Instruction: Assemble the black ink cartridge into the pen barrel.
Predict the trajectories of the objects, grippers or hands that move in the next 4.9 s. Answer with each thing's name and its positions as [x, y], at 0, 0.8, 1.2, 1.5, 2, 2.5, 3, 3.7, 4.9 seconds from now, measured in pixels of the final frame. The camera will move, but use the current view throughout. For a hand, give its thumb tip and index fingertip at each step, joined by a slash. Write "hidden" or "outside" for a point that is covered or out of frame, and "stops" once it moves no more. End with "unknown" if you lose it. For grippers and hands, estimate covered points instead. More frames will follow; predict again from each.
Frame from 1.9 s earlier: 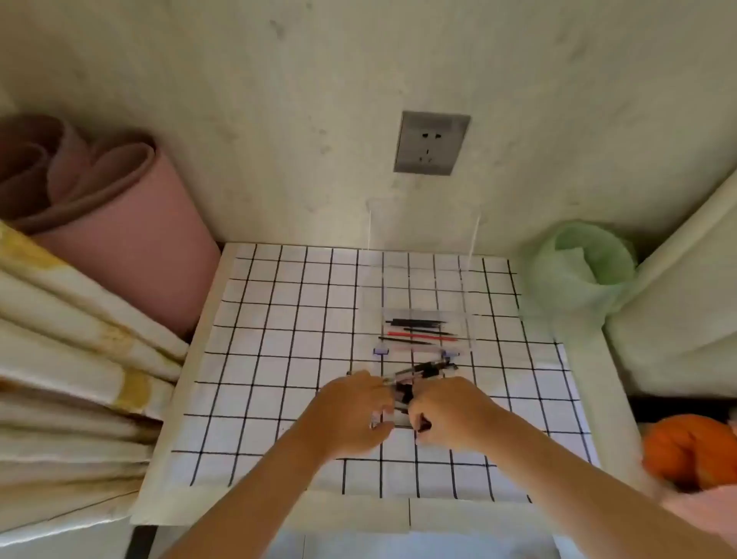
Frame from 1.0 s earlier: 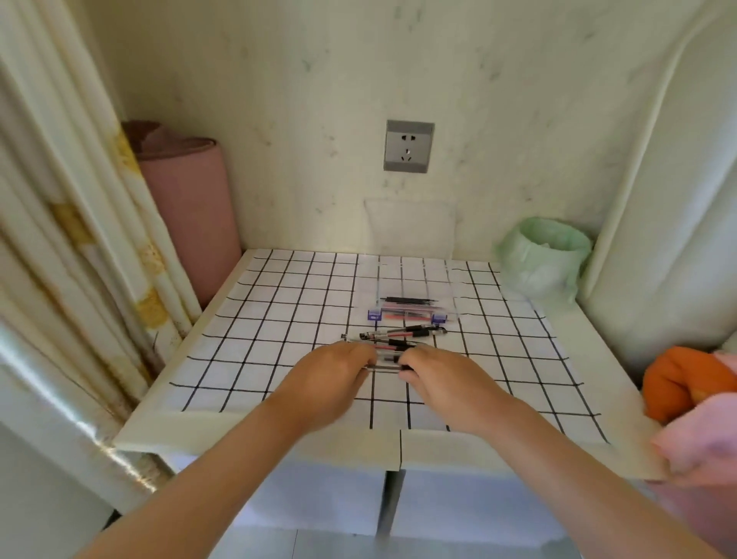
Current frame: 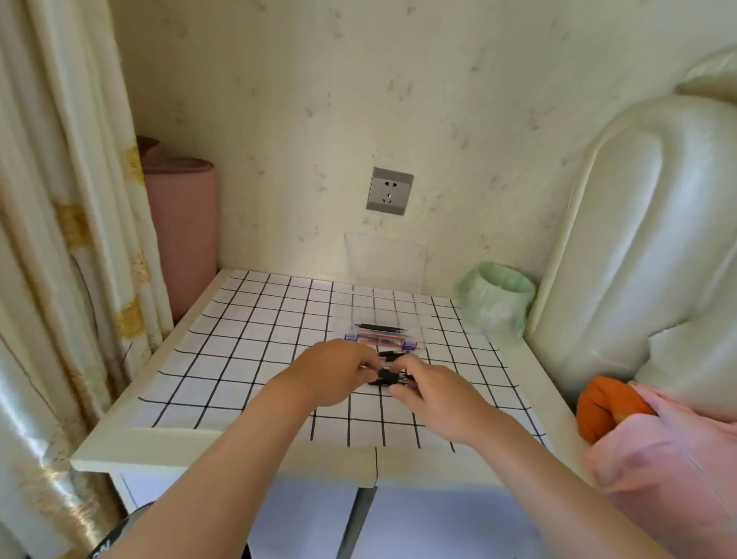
clear pen with black grip: [378, 364] [362, 365] [368, 356] [369, 356] [369, 355] [367, 352] [369, 351] [340, 335] [372, 378]
thin black ink cartridge: hidden hidden hidden hidden hidden hidden hidden [376, 356] [399, 390]
left hand: [376, 368]/[380, 371] [376, 369]/[372, 373] [377, 361]/[380, 358] [376, 355]/[374, 363] [376, 355]/[373, 357] [377, 353]/[374, 348] [376, 354]/[375, 353] [352, 342]/[353, 331] [380, 385]/[390, 369]
right hand: [392, 383]/[393, 371] [422, 378]/[411, 363] [392, 362]/[386, 371] [388, 363]/[386, 363] [382, 363]/[383, 354] [381, 358]/[385, 353] [384, 357]/[384, 355] [406, 356]/[403, 358] [422, 386]/[418, 383]

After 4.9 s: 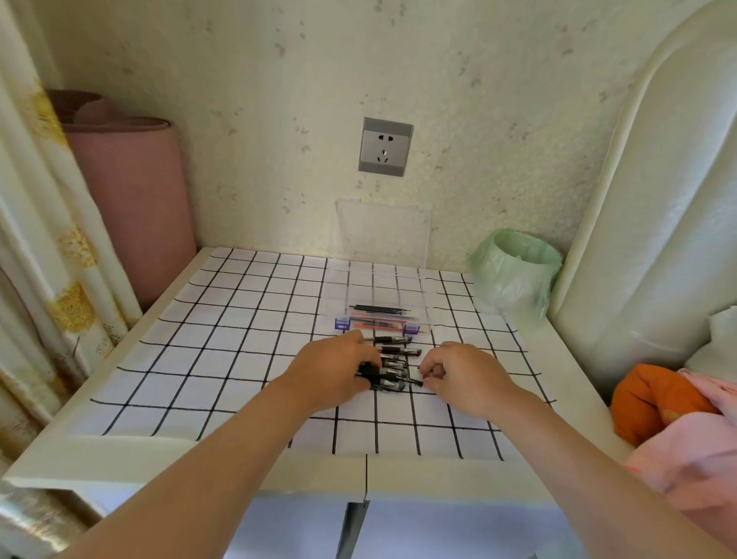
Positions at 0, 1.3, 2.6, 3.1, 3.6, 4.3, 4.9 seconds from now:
clear pen with black grip: [364, 370] [322, 343] [337, 333] [349, 337] [357, 341] [364, 345] [365, 351]
thin black ink cartridge: [401, 379] [359, 385] stops
thin black ink cartridge: [380, 309] [369, 310] [375, 330] [380, 337] [380, 339] hidden hidden
left hand: [374, 379]/[386, 360] [334, 342]/[335, 339] [355, 332]/[358, 338] [367, 339]/[377, 339] [375, 346]/[384, 333] [374, 348]/[389, 333] [377, 352]/[385, 351]
right hand: [425, 378]/[419, 374] [400, 299]/[391, 306] [405, 338]/[392, 337] [401, 341]/[390, 338] [391, 352]/[390, 348] [433, 348]/[420, 339] [421, 370]/[422, 365]

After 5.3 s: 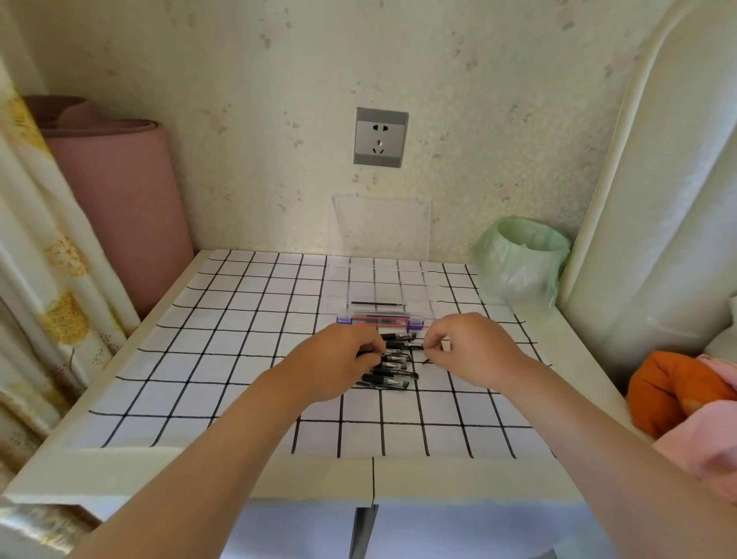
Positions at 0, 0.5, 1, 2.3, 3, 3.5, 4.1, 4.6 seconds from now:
clear pen cap with black clip: [427, 362] [427, 362] [427, 362] [427, 362] [427, 362] [427, 362] [430, 360] [402, 343]
right hand: [426, 350]/[424, 352] [389, 349]/[385, 347] [381, 351]/[379, 344] [384, 353]/[388, 354] [385, 350]/[385, 357] [451, 344]/[438, 338] [430, 358]/[425, 347] [402, 349]/[395, 342]

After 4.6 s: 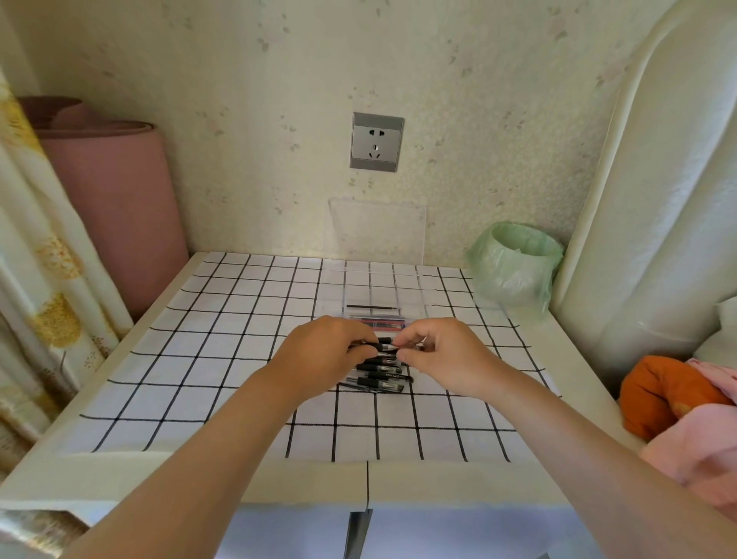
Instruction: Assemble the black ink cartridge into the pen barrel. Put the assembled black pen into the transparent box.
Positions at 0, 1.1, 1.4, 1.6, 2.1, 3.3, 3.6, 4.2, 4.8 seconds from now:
clear pen with black grip: [364, 345] [359, 336] [365, 299] [367, 283] [357, 297] [361, 302] stops
clear pen cap with black clip: [397, 347] [385, 339] [396, 303] [397, 286] hidden [388, 303] stops
clear pen with black grip: hidden hidden hidden hidden hidden [371, 380] [376, 370] [365, 359] [355, 345]
left hand: [376, 344]/[381, 341] [362, 341]/[371, 331] [330, 308]/[318, 274] [326, 315]/[314, 282] [322, 313]/[319, 290] [356, 372]/[364, 359] [371, 370]/[380, 353] [372, 367]/[368, 369] [366, 351]/[359, 357]
right hand: [397, 352]/[391, 345] [371, 342]/[356, 335] [388, 303]/[378, 295] [397, 285]/[389, 282] [387, 286]/[373, 289] [387, 384]/[388, 381] [396, 375]/[395, 371] [372, 358]/[384, 375] [366, 346]/[372, 361]

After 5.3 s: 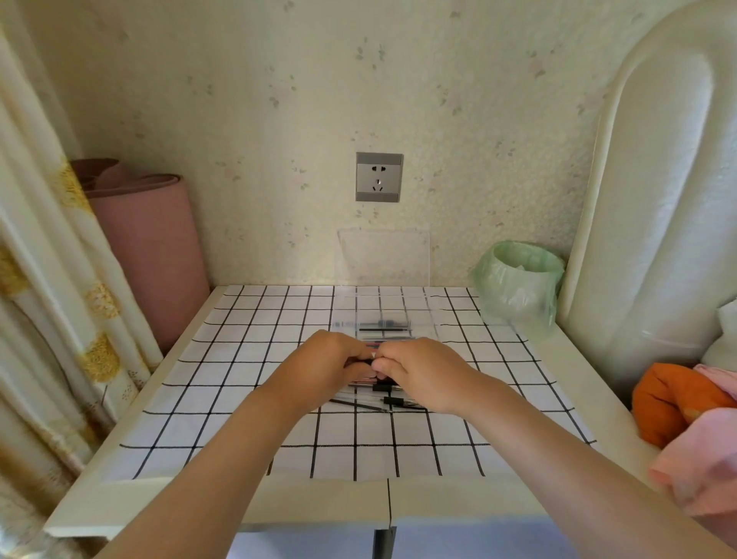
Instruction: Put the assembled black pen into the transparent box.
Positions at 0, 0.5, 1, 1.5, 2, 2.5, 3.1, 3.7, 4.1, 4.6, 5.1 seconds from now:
clear pen with black grip: [364, 362] [374, 382] [372, 378] [383, 372] [375, 376] [375, 363] [375, 367] [368, 375] [336, 370] [370, 364] [368, 393]
clear pen cap with black clip: hidden [437, 377] hidden hidden hidden hidden hidden hidden hidden hidden [445, 392]
thin black ink cartridge: hidden hidden hidden hidden hidden hidden hidden hidden [375, 375] [386, 380] [376, 404]
left hand: [376, 366]/[380, 368] [378, 383]/[386, 377] [376, 381]/[383, 376] [381, 371]/[388, 379] [373, 377]/[372, 391] [378, 366]/[377, 366] [375, 373]/[377, 367] [372, 365]/[362, 382] [349, 377]/[350, 380] [379, 374]/[385, 360] [368, 408]/[368, 407]
right hand: [374, 358]/[382, 373] [438, 376]/[426, 369] [416, 368]/[410, 354] [395, 377]/[397, 376] [382, 387]/[387, 376] [392, 365]/[391, 366] [393, 375]/[399, 367] [387, 379]/[391, 375] [395, 383]/[396, 384] [410, 383]/[410, 387] [438, 385]/[433, 387]

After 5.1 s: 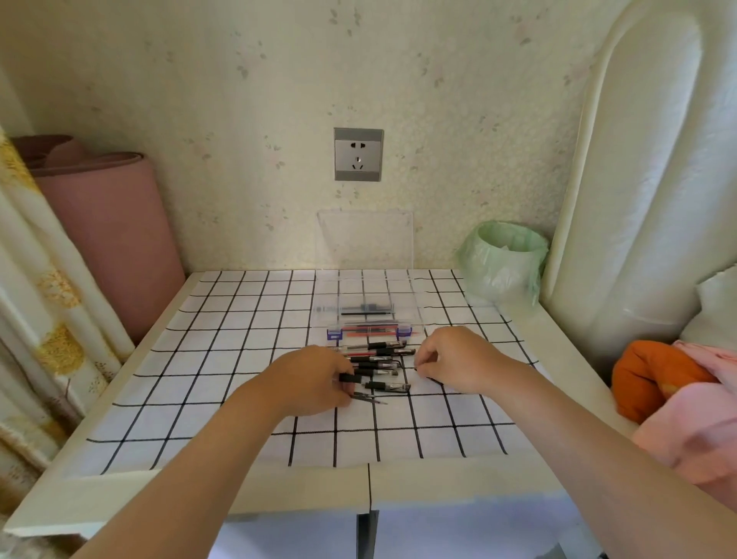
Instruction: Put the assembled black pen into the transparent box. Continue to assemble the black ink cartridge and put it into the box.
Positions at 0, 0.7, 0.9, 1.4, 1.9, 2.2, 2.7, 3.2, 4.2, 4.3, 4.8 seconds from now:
clear pen with black grip: [348, 378] [348, 369] [346, 361] [329, 353] [326, 354] [328, 351] [322, 343] [316, 342] [344, 350] [344, 350] [357, 361]
thin black ink cartridge: [366, 313] [366, 313] [366, 313] [357, 314] [358, 315] [358, 315] [362, 305] [364, 343] [363, 349] [360, 347] hidden
left hand: [348, 394]/[348, 393] [346, 389]/[349, 381] [347, 375]/[348, 367] [330, 363]/[332, 361] [325, 363]/[328, 359] [335, 361]/[332, 355] [321, 341]/[331, 341] [332, 341]/[330, 347] [366, 354]/[374, 347] [364, 353]/[370, 333] [363, 361]/[376, 357]
right hand: [420, 368]/[415, 370] [401, 352]/[397, 352] [395, 313]/[384, 314] [371, 318]/[366, 321] [373, 313]/[367, 320] [368, 324]/[366, 324] [374, 302]/[374, 303] [394, 338]/[382, 338] [371, 356]/[358, 343] [372, 356]/[351, 331] [420, 368]/[408, 363]

